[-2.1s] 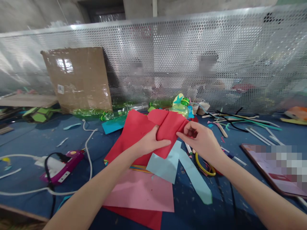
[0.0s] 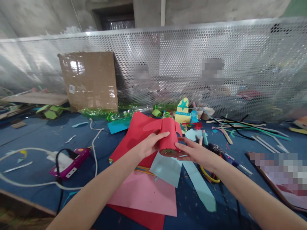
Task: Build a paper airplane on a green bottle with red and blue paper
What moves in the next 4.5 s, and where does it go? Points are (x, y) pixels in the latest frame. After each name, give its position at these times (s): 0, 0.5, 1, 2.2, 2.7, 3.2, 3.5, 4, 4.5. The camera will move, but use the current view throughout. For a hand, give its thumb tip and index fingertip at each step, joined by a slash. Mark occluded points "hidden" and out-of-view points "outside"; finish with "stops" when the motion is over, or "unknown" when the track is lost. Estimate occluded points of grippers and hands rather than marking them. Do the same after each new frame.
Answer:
red paper-wrapped bottle airplane: (168, 135) (153, 134) (152, 132) (148, 132) stops
light blue paper sheet: (167, 168) (167, 168) (167, 168) (184, 163) (170, 157) (172, 160) (168, 161) stops
light blue rounded paper strip: (199, 183) (199, 183) (199, 183) (199, 183) (199, 183) (201, 183) (196, 175) (189, 142) (182, 150)
left hand: (171, 132)/(172, 132) (153, 130)/(151, 131) (149, 126)/(150, 127) (172, 145)/(173, 135) (162, 138)/(169, 133) (177, 149)/(178, 147) (186, 153)/(182, 149) (186, 163)/(186, 157) unknown
right hand: (174, 143)/(171, 141) (184, 144)/(181, 144) (196, 149)/(194, 151) (192, 139)/(187, 140) (194, 160)/(190, 156) (191, 160)/(186, 155) (187, 149)/(186, 149) (196, 125)/(197, 125) (189, 135)/(190, 133)

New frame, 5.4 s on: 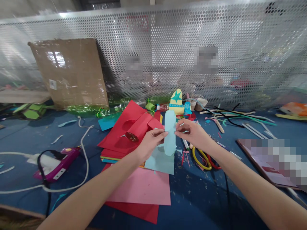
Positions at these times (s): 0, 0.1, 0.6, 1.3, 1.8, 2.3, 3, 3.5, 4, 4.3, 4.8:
light blue rounded paper strip: (170, 132) (170, 132) (170, 132) (170, 135) (172, 158) (175, 161) (175, 159) (176, 160) (175, 159) stops
left hand: (171, 133)/(169, 135) (171, 133)/(169, 135) (169, 134)/(167, 129) (170, 136)/(170, 133) (170, 154)/(173, 154) (170, 157)/(173, 159) (170, 155)/(172, 158) (170, 155)/(171, 158) (170, 154)/(174, 158) (170, 154)/(173, 157) (169, 153)/(171, 159)
right hand: (174, 133)/(177, 130) (174, 134)/(174, 131) (175, 131)/(172, 131) (173, 134)/(172, 134) (176, 155)/(175, 155) (179, 158)/(178, 161) (179, 156)/(178, 159) (179, 155)/(179, 160) (179, 154)/(178, 159) (179, 153)/(177, 158) (179, 155)/(178, 160)

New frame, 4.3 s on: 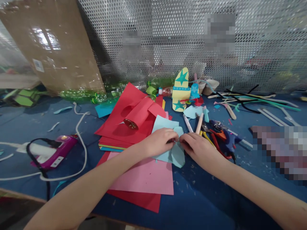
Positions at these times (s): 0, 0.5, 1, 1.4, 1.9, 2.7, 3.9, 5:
light blue rounded paper strip: (178, 146) (177, 146) (177, 147) (179, 139) (184, 137) (184, 136) (185, 122) (186, 126)
left hand: (172, 142)/(176, 145) (172, 142)/(174, 147) (171, 142)/(175, 147) (175, 131)/(176, 129) (179, 131)/(176, 119) (180, 132)/(178, 121) (182, 134)/(181, 131) (186, 134)/(183, 131)
right hand: (183, 142)/(180, 146) (182, 144)/(181, 149) (183, 144)/(181, 149) (187, 135)/(185, 137) (187, 134)/(185, 134) (187, 133)/(188, 134) (186, 133)/(187, 133) (187, 135)/(188, 133)

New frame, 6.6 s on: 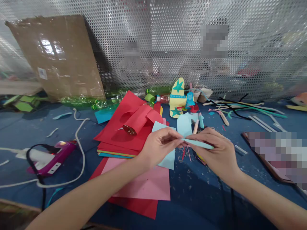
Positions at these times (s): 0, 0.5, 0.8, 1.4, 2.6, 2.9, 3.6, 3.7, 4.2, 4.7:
light blue paper sheet: (162, 151) (162, 151) (162, 151) (162, 151) (159, 150) (164, 147) (179, 162) (179, 164) (174, 172) (176, 160)
light blue rounded paper strip: (187, 137) (183, 128) (184, 127) (175, 140) (178, 133) stops
left hand: (185, 140)/(182, 140) (181, 138)/(178, 136) (181, 139)/(178, 138) (169, 145)/(168, 140) (156, 136)/(158, 137) (162, 134)/(169, 124) (170, 133)/(169, 129) (169, 135)/(170, 133) (172, 143)/(173, 139) (166, 131)/(171, 128)
right hand: (190, 141)/(186, 140) (186, 137)/(185, 136) (183, 139)/(183, 141) (181, 152)/(182, 149) (185, 146)/(187, 144) (176, 154)/(181, 148) (185, 142)/(182, 135) (185, 144)/(180, 137) (180, 146)/(180, 140) (190, 133)/(185, 131)

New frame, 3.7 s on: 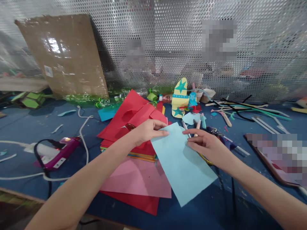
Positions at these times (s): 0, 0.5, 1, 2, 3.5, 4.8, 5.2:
light blue paper sheet: (182, 162) (177, 169) (180, 157) (180, 169) (180, 168) (181, 173) (181, 172)
left hand: (172, 134)/(172, 132) (174, 142)/(175, 137) (169, 129)/(174, 127) unknown
right hand: (187, 143)/(183, 136) (183, 145)/(182, 139) (192, 132)/(187, 130) (188, 139)/(183, 136) (185, 143)/(186, 142) (185, 144)/(186, 147) (186, 143)/(188, 148)

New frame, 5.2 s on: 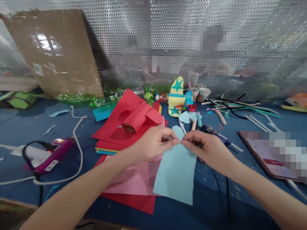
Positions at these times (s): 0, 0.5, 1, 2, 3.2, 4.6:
light blue paper sheet: (176, 171) (176, 163) (171, 166) (177, 171) (183, 159) (180, 159)
left hand: (180, 141)/(176, 147) (170, 130)/(167, 134) (170, 132)/(166, 135) (177, 151)/(181, 152) (177, 136)/(176, 131) (180, 141)/(183, 137)
right hand: (182, 141)/(184, 147) (188, 135)/(191, 139) (186, 142)/(191, 145) (193, 157)/(194, 152) (188, 137)/(182, 133) (185, 139)/(185, 143)

